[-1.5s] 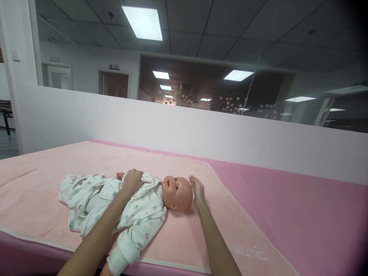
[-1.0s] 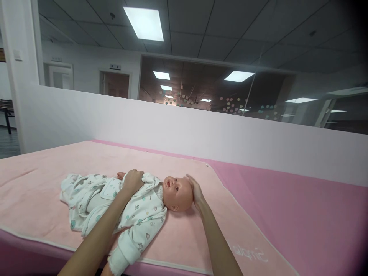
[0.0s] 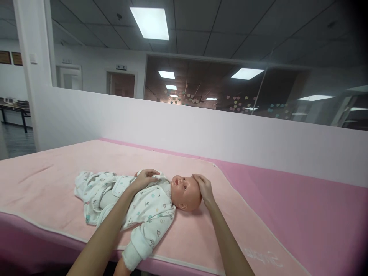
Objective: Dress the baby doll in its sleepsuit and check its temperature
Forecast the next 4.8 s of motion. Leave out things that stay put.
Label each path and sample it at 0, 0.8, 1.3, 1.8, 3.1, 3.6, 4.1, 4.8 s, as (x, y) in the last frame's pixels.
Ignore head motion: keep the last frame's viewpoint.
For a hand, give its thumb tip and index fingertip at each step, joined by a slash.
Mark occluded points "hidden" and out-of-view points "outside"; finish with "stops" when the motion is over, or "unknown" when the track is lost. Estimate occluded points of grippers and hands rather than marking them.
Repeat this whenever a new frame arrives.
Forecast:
glass thermometer with blue cap: hidden (170, 166) (176, 175) (195, 222) stops
left hand: (159, 179)/(160, 175) (157, 172)/(159, 172) (160, 182)/(163, 181) (161, 187)/(163, 183) (156, 181)/(160, 175) (158, 183)/(160, 178) (158, 182)/(161, 180) (155, 186)/(161, 179)
right hand: (195, 175)/(192, 177) (183, 170)/(180, 178) (199, 178)/(201, 194) (205, 218)/(216, 234) (159, 195)/(155, 192) (161, 187)/(155, 185) (161, 185)/(156, 182) (162, 186)/(156, 182)

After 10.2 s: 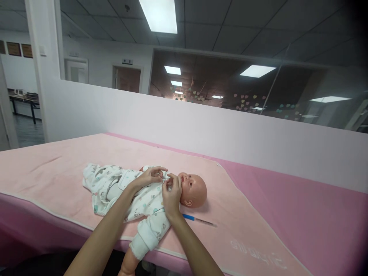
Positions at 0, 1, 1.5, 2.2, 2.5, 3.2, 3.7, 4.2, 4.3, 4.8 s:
left hand: (163, 180)/(168, 170) (162, 183)/(168, 171) (162, 182)/(167, 171) (154, 177)/(159, 172) (149, 187)/(156, 178) (148, 190)/(156, 178) (149, 184)/(156, 175) (148, 174)/(149, 171) (144, 175)/(145, 173) (135, 189)/(138, 183)
right hand: (168, 181)/(167, 175) (166, 180)/(163, 174) (166, 181)/(162, 173) (153, 184)/(151, 181) (155, 184)/(154, 185) (156, 184)/(154, 185) (154, 183)/(152, 182) (152, 182)/(149, 180) (146, 184)/(144, 182) (142, 182)/(143, 185)

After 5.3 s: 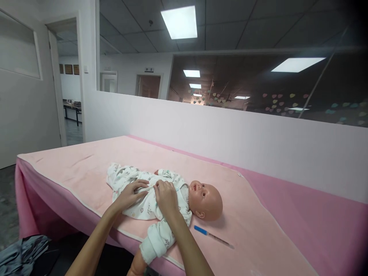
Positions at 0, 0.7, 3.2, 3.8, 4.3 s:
glass thermometer with blue cap: (213, 237) (213, 237) (213, 237) (235, 184) (207, 161)
right hand: (156, 185)/(156, 188) (154, 187)/(155, 188) (216, 233)/(216, 228) (236, 187)/(231, 191) (197, 162)/(198, 166)

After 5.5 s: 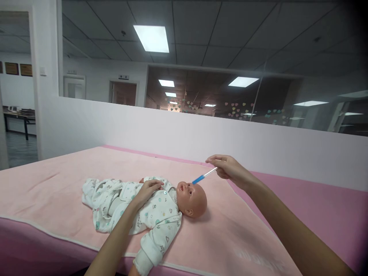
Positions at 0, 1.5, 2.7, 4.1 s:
glass thermometer with blue cap: (205, 175) (198, 234) (202, 233) (202, 233)
left hand: (162, 183)/(165, 184) (167, 194)/(167, 193) (163, 192)/(167, 190) (165, 188)/(168, 187)
right hand: (212, 157)/(210, 159) (212, 222)/(207, 216) (165, 193)/(159, 185) (166, 190)/(165, 179)

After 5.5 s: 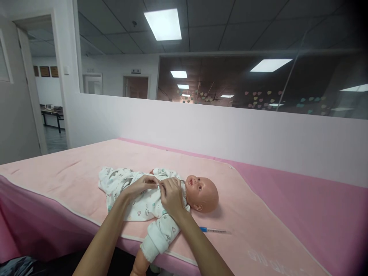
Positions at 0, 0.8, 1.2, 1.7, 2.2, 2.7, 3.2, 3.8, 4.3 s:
glass thermometer with blue cap: (212, 231) (212, 231) (212, 231) (212, 231) (212, 231) (211, 232) (211, 198) hidden hidden
left hand: (159, 186)/(161, 187) (158, 183)/(161, 184) (146, 174)/(147, 175) (143, 186)/(144, 187) (143, 186)/(144, 188) (167, 177)/(168, 178) (175, 171)/(171, 175) (169, 168)/(172, 168) (167, 175)/(169, 174)
right hand: (162, 185)/(159, 186) (161, 183)/(158, 182) (157, 187)/(152, 188) (145, 190)/(143, 188) (146, 187)/(144, 184) (212, 223)/(208, 223) (221, 198)/(219, 202) (180, 173)/(176, 175) (178, 177)/(177, 180)

